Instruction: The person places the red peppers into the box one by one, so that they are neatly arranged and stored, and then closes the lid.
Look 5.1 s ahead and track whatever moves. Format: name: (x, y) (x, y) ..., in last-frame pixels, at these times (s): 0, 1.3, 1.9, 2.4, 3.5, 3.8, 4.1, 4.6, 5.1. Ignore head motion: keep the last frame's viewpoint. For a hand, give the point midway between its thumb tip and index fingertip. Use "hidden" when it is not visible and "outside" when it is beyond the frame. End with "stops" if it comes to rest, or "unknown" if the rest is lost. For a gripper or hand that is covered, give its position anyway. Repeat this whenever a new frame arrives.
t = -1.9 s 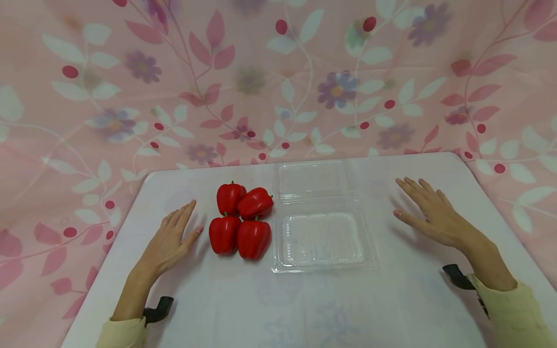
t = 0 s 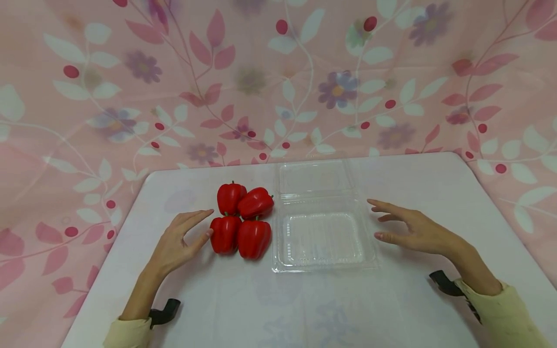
left hand: (208, 225) (215, 227) (213, 229) (213, 230) (212, 231) (210, 236) (211, 230) (213, 234) (207, 232)

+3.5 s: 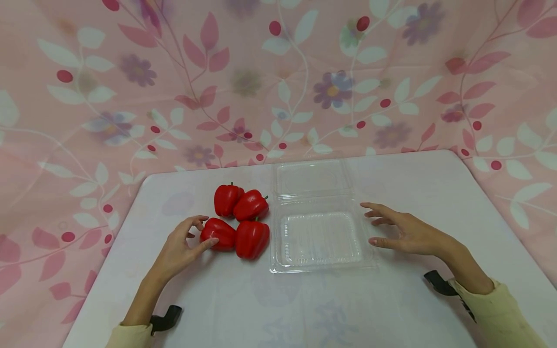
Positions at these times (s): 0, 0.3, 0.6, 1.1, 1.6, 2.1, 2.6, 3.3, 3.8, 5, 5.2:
red bell pepper: (218, 234) (218, 234) (218, 235) (217, 235) (212, 234) (209, 231) (216, 226) (239, 224) (263, 226) (301, 233) (307, 234)
left hand: (209, 233) (207, 238) (208, 232) (210, 236) (205, 234) (200, 231) (206, 226) (231, 225) (255, 226) (293, 233) (299, 234)

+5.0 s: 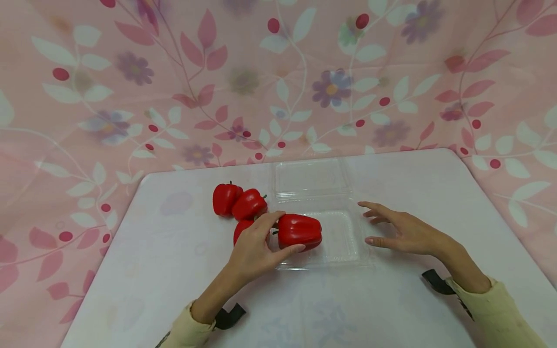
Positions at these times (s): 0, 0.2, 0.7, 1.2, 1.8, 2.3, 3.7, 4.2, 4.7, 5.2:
red bell pepper: (299, 232) (305, 233) (319, 236) (327, 239) (334, 242) (338, 243) stops
left hand: (292, 232) (298, 233) (313, 236) (321, 239) (330, 242) (333, 244) (324, 233) (304, 225) (286, 221) (266, 220)

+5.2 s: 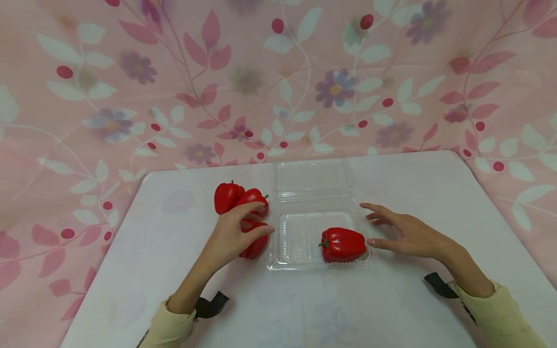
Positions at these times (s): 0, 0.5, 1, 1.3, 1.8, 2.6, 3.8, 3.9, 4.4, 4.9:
left hand: (268, 221) (254, 222) (246, 226) (244, 229) (242, 233) (244, 236) stops

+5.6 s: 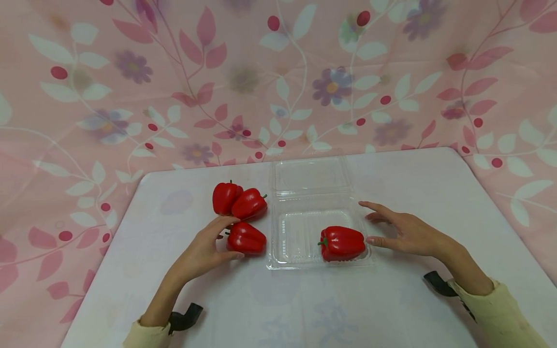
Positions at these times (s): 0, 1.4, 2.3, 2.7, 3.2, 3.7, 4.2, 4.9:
red bell pepper: (246, 238) (245, 232) (270, 228) (280, 229) (289, 232) (294, 236) (298, 240) (297, 242)
left hand: (239, 240) (237, 235) (260, 232) (271, 231) (279, 235) (286, 240) (290, 244) (290, 247)

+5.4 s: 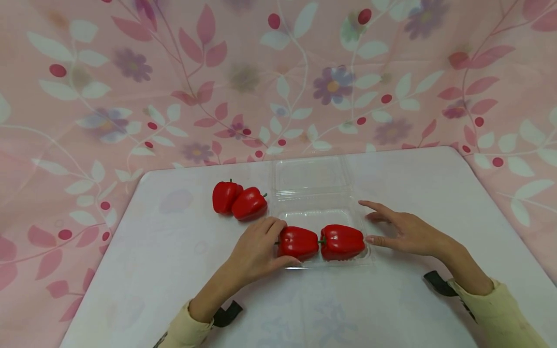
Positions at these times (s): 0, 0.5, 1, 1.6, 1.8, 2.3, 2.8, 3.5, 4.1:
left hand: (291, 248) (291, 248) (284, 241) (267, 232) (258, 228) (238, 214) (230, 207) (223, 198) (221, 195)

